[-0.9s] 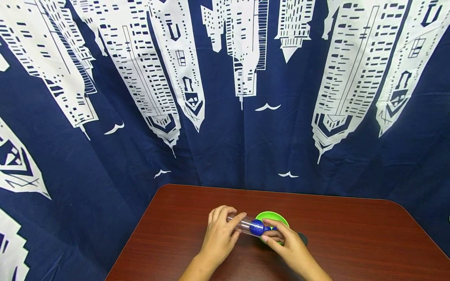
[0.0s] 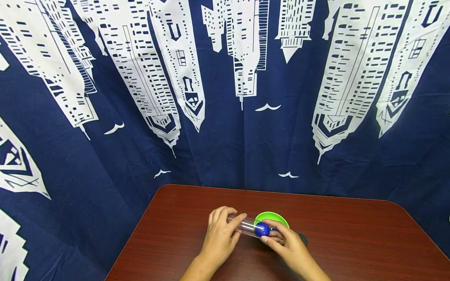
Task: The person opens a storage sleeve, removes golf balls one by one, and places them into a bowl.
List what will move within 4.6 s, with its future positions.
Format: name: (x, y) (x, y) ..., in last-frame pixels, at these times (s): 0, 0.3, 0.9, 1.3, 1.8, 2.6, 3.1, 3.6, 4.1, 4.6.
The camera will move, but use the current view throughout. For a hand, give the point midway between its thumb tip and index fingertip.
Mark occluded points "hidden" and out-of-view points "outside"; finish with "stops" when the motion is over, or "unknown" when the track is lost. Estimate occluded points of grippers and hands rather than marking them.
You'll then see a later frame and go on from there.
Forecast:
clear plastic sleeve: (242, 225) (242, 225) (242, 225) (240, 222) (238, 219) (236, 219) (235, 218) (234, 218) (234, 222) (233, 222)
blue golf ball: (262, 229) (262, 230) (266, 225) (268, 223) (269, 226) (270, 233) stops
left hand: (248, 224) (249, 224) (248, 224) (246, 221) (243, 218) (242, 220) stops

